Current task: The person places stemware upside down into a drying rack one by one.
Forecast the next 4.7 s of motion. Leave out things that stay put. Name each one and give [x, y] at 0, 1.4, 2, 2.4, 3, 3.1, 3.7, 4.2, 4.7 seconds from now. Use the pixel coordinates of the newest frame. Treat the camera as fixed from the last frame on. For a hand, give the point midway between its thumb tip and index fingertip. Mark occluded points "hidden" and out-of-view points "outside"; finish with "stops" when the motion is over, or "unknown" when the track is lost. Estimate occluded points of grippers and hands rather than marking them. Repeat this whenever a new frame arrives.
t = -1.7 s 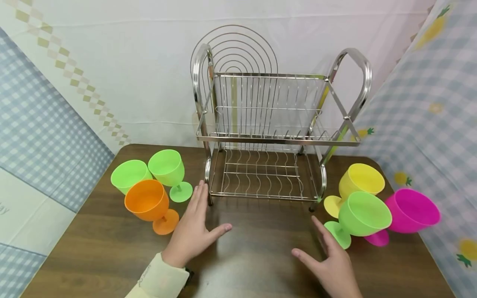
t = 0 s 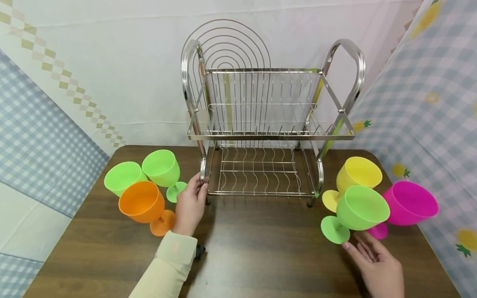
green plastic goblet: [358, 213] [352, 212] [350, 214] [348, 214] [347, 214] [347, 214] [340, 215] [324, 217] [312, 219]
left hand: [208, 178] [209, 182] [209, 184] [209, 185] [209, 185] [208, 186] [206, 185] [201, 184] [217, 193]
right hand: [352, 233] [348, 216] [346, 219] [345, 219] [344, 220] [343, 220] [339, 219] [328, 222] [319, 224]

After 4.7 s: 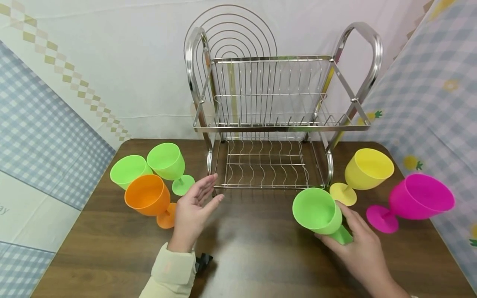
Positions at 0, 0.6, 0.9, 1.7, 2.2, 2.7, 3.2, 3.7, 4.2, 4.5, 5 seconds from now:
green plastic goblet: [320, 214] [308, 217] [306, 216] [292, 217] [290, 215] [290, 212] [295, 213] [297, 214] [308, 213] [327, 207] [355, 196]
left hand: [222, 186] [246, 200] [253, 205] [277, 218] [274, 217] [270, 215] [274, 217] [275, 217] [259, 206] [235, 193] [206, 180]
right hand: [327, 218] [316, 217] [312, 217] [299, 216] [297, 213] [313, 217] [308, 208] [305, 208] [316, 205] [335, 200] [364, 191]

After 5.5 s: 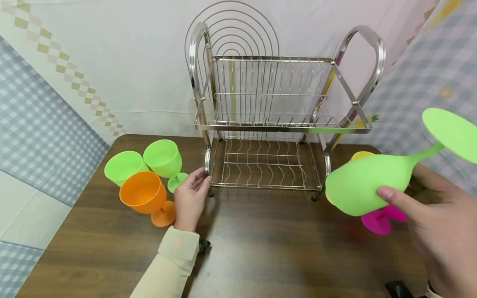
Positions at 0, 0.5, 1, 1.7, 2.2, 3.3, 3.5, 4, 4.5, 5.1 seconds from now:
green plastic goblet: [379, 180] [376, 160] [379, 130] [372, 99] [356, 93] [336, 76] [332, 76] [326, 90] stops
right hand: [388, 176] [383, 156] [390, 118] [383, 85] [363, 83] [336, 67] [332, 67] [327, 83] [329, 89] [334, 96]

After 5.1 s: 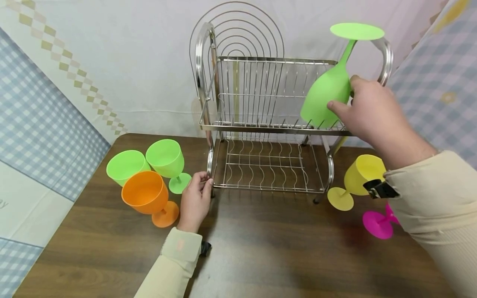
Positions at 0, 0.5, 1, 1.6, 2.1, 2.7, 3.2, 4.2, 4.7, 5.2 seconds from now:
yellow plastic goblet: [360, 177] [360, 177] [360, 177] [360, 177] [360, 177] [364, 176] [366, 180] [349, 187] [308, 201] [293, 207]
left hand: [213, 178] [213, 177] [212, 178] [212, 178] [212, 179] [212, 179] [212, 177] [230, 186] [256, 202] [272, 210]
right hand: [339, 99] [351, 108] [368, 144] [379, 161] [372, 167] [366, 171] [367, 175] [345, 185] [303, 202] [279, 208]

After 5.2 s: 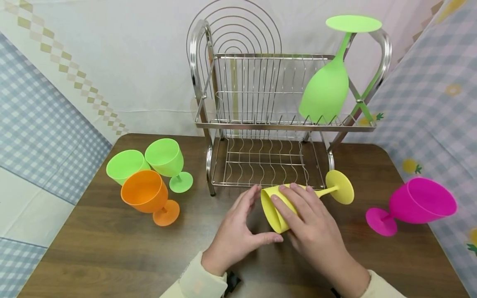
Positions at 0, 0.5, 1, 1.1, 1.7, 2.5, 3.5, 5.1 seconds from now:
yellow plastic goblet: [291, 205] [287, 206] [286, 198] [286, 197] [288, 200] [292, 202] [315, 186] hidden
left hand: [272, 208] [275, 210] [265, 204] [265, 204] [266, 207] [268, 209] [210, 172] [213, 174]
right hand: [279, 206] [273, 211] [295, 205] [298, 206] [299, 197] [299, 198] [321, 183] unknown

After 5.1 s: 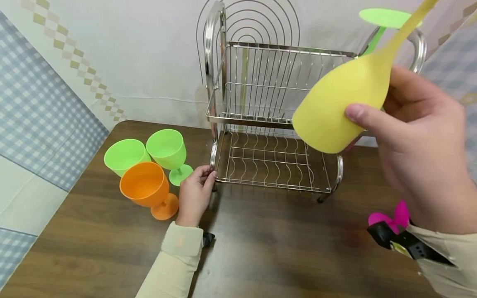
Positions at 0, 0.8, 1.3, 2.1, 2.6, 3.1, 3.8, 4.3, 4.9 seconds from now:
yellow plastic goblet: hidden [324, 73] [311, 76] [305, 85] stops

